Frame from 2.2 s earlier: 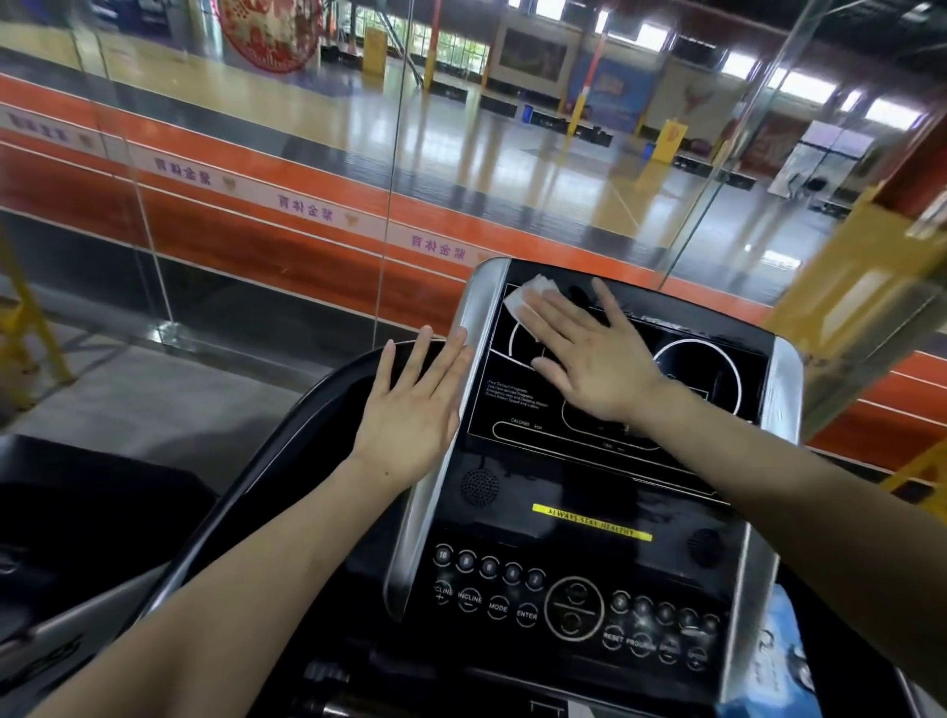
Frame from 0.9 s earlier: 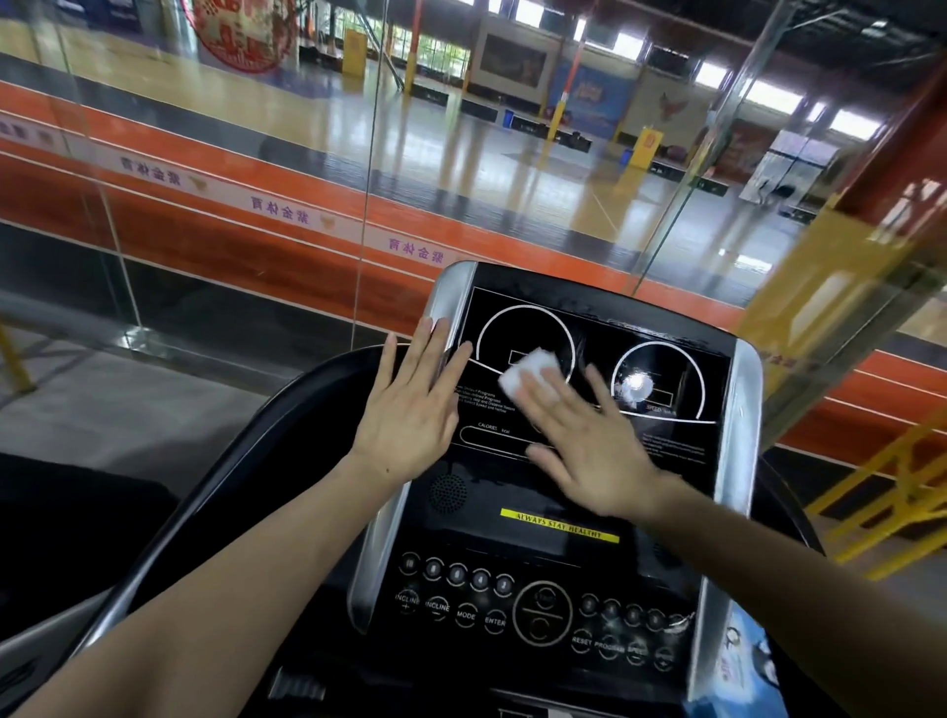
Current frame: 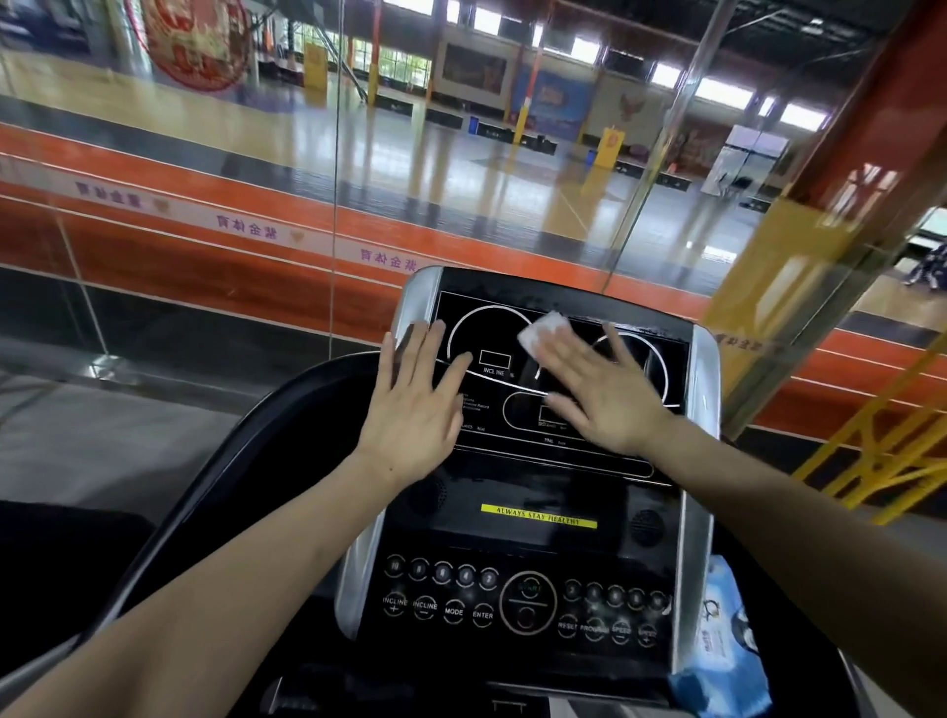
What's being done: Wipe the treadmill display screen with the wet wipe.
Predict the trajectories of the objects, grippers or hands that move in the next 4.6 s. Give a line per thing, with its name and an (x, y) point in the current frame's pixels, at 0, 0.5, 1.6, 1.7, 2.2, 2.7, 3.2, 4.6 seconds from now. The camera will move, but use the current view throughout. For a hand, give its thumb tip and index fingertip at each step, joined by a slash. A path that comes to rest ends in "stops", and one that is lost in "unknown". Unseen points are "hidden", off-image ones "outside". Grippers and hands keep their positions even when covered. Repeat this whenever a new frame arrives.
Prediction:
white wet wipe: (543, 333) (544, 409) (593, 449) (588, 449) (615, 447) (663, 368) (670, 352) (529, 467)
left hand: (455, 396)/(461, 351) (487, 387)/(492, 346) (522, 383)/(528, 345) (526, 381)/(531, 343) (565, 387)/(570, 348) (596, 391)/(595, 352) (603, 414)/(601, 374) (422, 504)/(424, 464)
right hand: (551, 392)/(540, 341) (566, 452)/(545, 412) (605, 500)/(588, 442) (610, 501)/(586, 448) (631, 504)/(614, 448) (658, 426)/(657, 373) (658, 392)/(666, 346) (555, 508)/(532, 466)

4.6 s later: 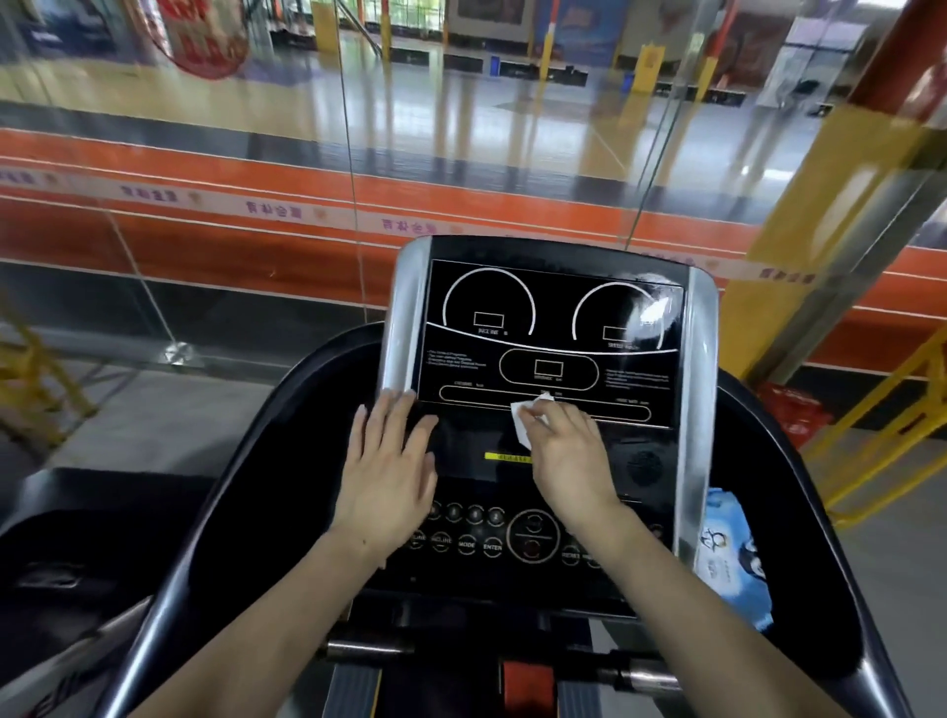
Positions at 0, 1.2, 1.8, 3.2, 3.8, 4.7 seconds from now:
white wet wipe: (527, 417) (544, 483) (575, 475) (602, 467) (614, 454) (572, 508)
left hand: (424, 454)/(425, 420) (537, 476)/(542, 469) (567, 464)/(574, 476) (590, 473)/(589, 482) (565, 475)/(552, 472) (550, 485)/(553, 477)
right hand: (552, 453)/(529, 416) (546, 484)/(552, 457) (569, 515)/(580, 489) (614, 471)/(614, 464) (645, 447)/(644, 448) (584, 502)/(590, 468)

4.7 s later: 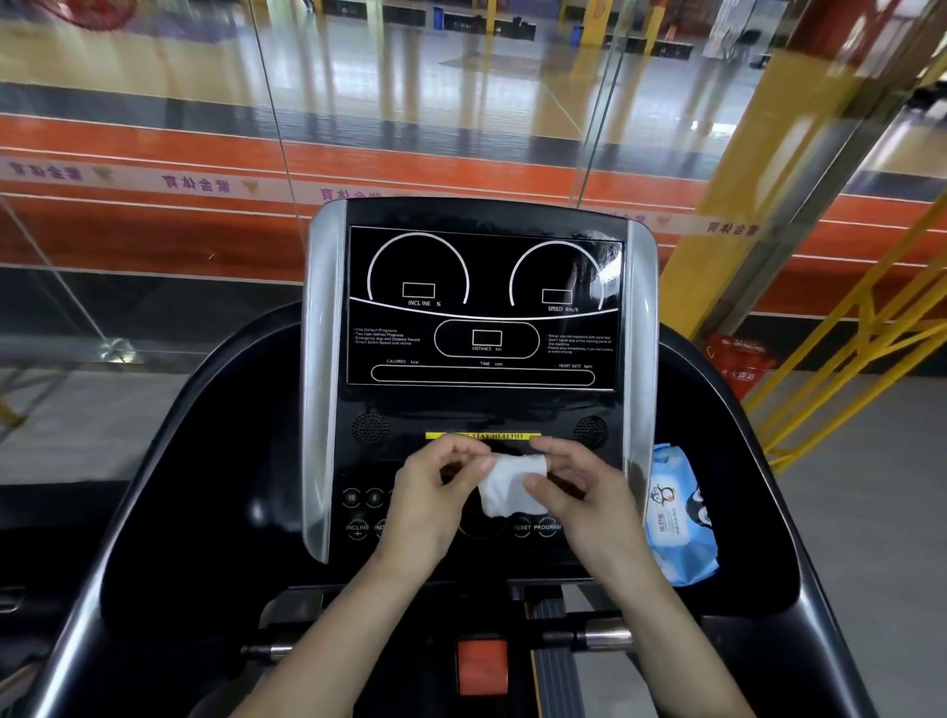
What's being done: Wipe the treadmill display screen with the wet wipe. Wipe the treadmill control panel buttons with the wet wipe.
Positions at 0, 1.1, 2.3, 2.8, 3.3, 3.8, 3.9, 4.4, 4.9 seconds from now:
white wet wipe: (513, 484) (607, 544) (605, 506) (591, 529) (579, 533) (564, 529) (563, 498) (552, 488) (547, 490)
left hand: (491, 462)/(492, 454) (521, 520)/(530, 489) (523, 521)/(521, 458) (517, 520)/(517, 456) (516, 520)/(519, 458) (491, 517)/(493, 455) (493, 518)/(492, 455) (480, 518)/(492, 457) (474, 521)/(490, 458)
right hand: (527, 476)/(529, 441) (620, 530)/(607, 529) (588, 551)/(605, 498) (576, 584)/(584, 525) (569, 592)/(572, 531) (558, 584)/(559, 524) (552, 549)/(556, 491) (539, 539)/(544, 481) (539, 542)/(540, 486)

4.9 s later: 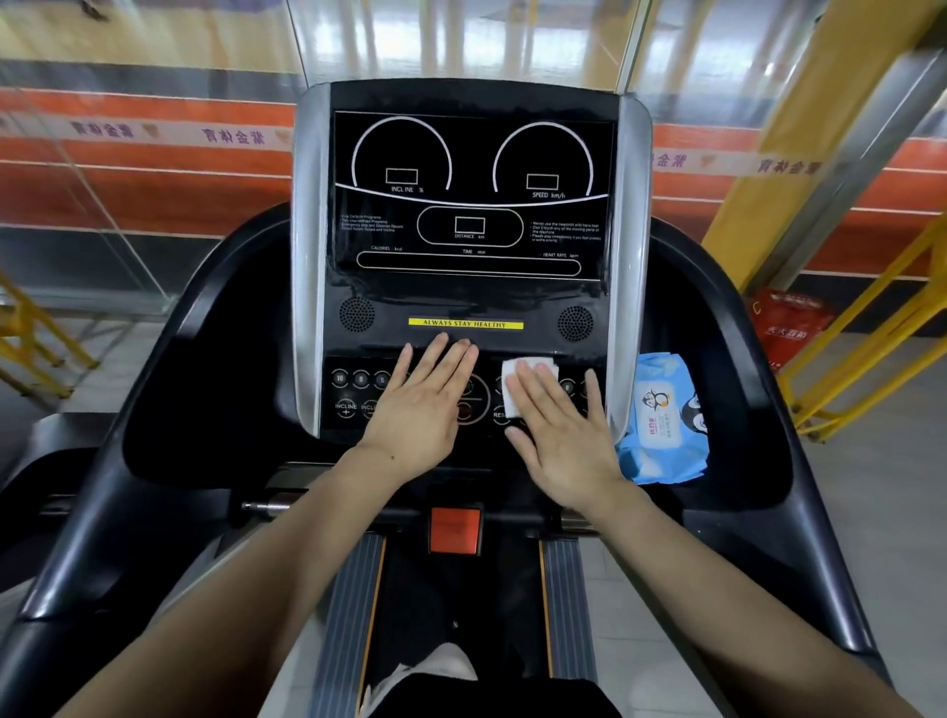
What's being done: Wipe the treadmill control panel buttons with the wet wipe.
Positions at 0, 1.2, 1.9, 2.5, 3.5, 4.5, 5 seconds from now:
white wet wipe: (527, 379) (474, 424) (453, 377) (432, 401) (406, 423) (356, 412) (337, 411)
left hand: (452, 403)/(467, 341) (418, 403)/(419, 345) (391, 402)/(385, 341) (371, 404)/(363, 346) (338, 419)/(331, 363) (291, 419)/(296, 362) (282, 409)/(287, 352)
right hand: (517, 427)/(521, 376) (481, 475)/(469, 424) (460, 420)/(452, 371) (428, 451)/(423, 401) (412, 475)/(401, 426) (361, 459)/(350, 407) (344, 454)/(331, 405)

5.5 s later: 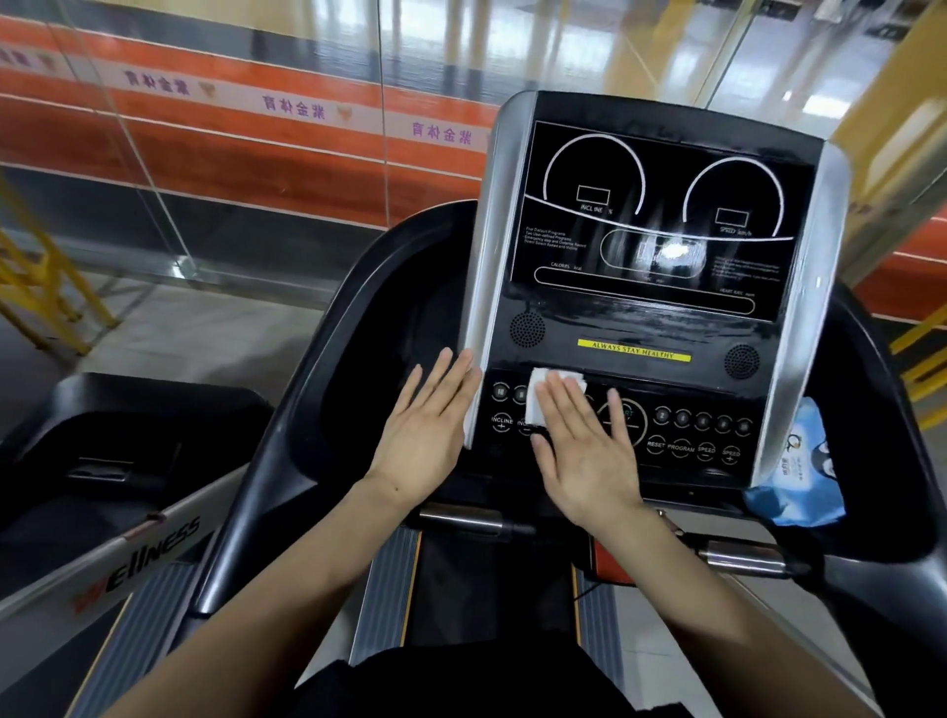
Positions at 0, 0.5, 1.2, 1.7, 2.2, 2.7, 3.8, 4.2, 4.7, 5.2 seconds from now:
white wet wipe: (550, 391) (535, 390) (509, 380) (507, 373) (570, 392) (727, 414) (626, 401) (510, 383) (593, 411) (745, 425)
left hand: (450, 415)/(470, 364) (447, 405)/(466, 352) (453, 413)/(464, 351) (456, 411)/(467, 352) (503, 413)/(523, 355) (627, 431)/(647, 372) (528, 435)/(535, 370) (444, 436)/(457, 369) (522, 445)/(542, 376) (647, 462)/(674, 394)
right hand: (539, 433)/(547, 384) (518, 432)/(533, 383) (484, 425)/(502, 372) (479, 420)/(493, 369) (547, 431)/(564, 382) (700, 451)/(720, 405) (588, 442)/(609, 396) (483, 434)/(493, 382) (583, 460)/(585, 409) (722, 469)/(740, 421)

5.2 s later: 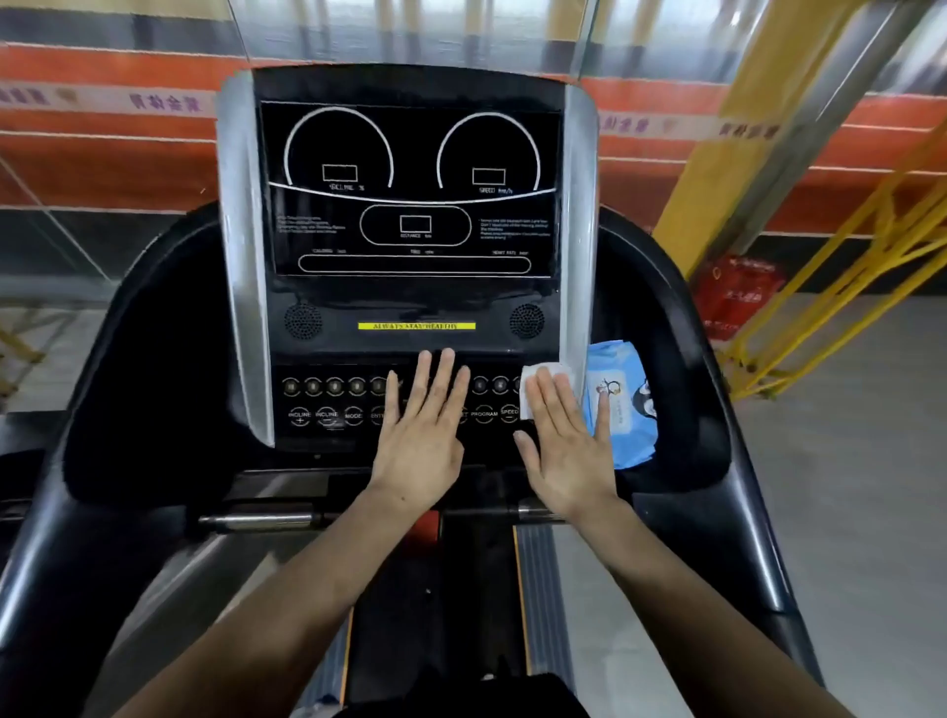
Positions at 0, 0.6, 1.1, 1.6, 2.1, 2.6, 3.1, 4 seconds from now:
white wet wipe: (543, 383) (467, 391) (292, 396) (455, 397) (552, 427) (429, 415) (283, 419) (190, 538)
left hand: (447, 434)/(457, 365) (350, 454)/(352, 384) (235, 462)/(226, 390) (365, 456)/(364, 388) (453, 469)/(459, 405) (346, 470)/(341, 411) (216, 492)/(207, 432) (84, 646)/(62, 572)
right hand: (523, 430)/(539, 380) (435, 436)/(454, 385) (283, 456)/(282, 402) (445, 447)/(449, 396) (533, 478)/(542, 427) (423, 468)/(419, 417) (309, 466)/(268, 427) (220, 537)/(184, 530)

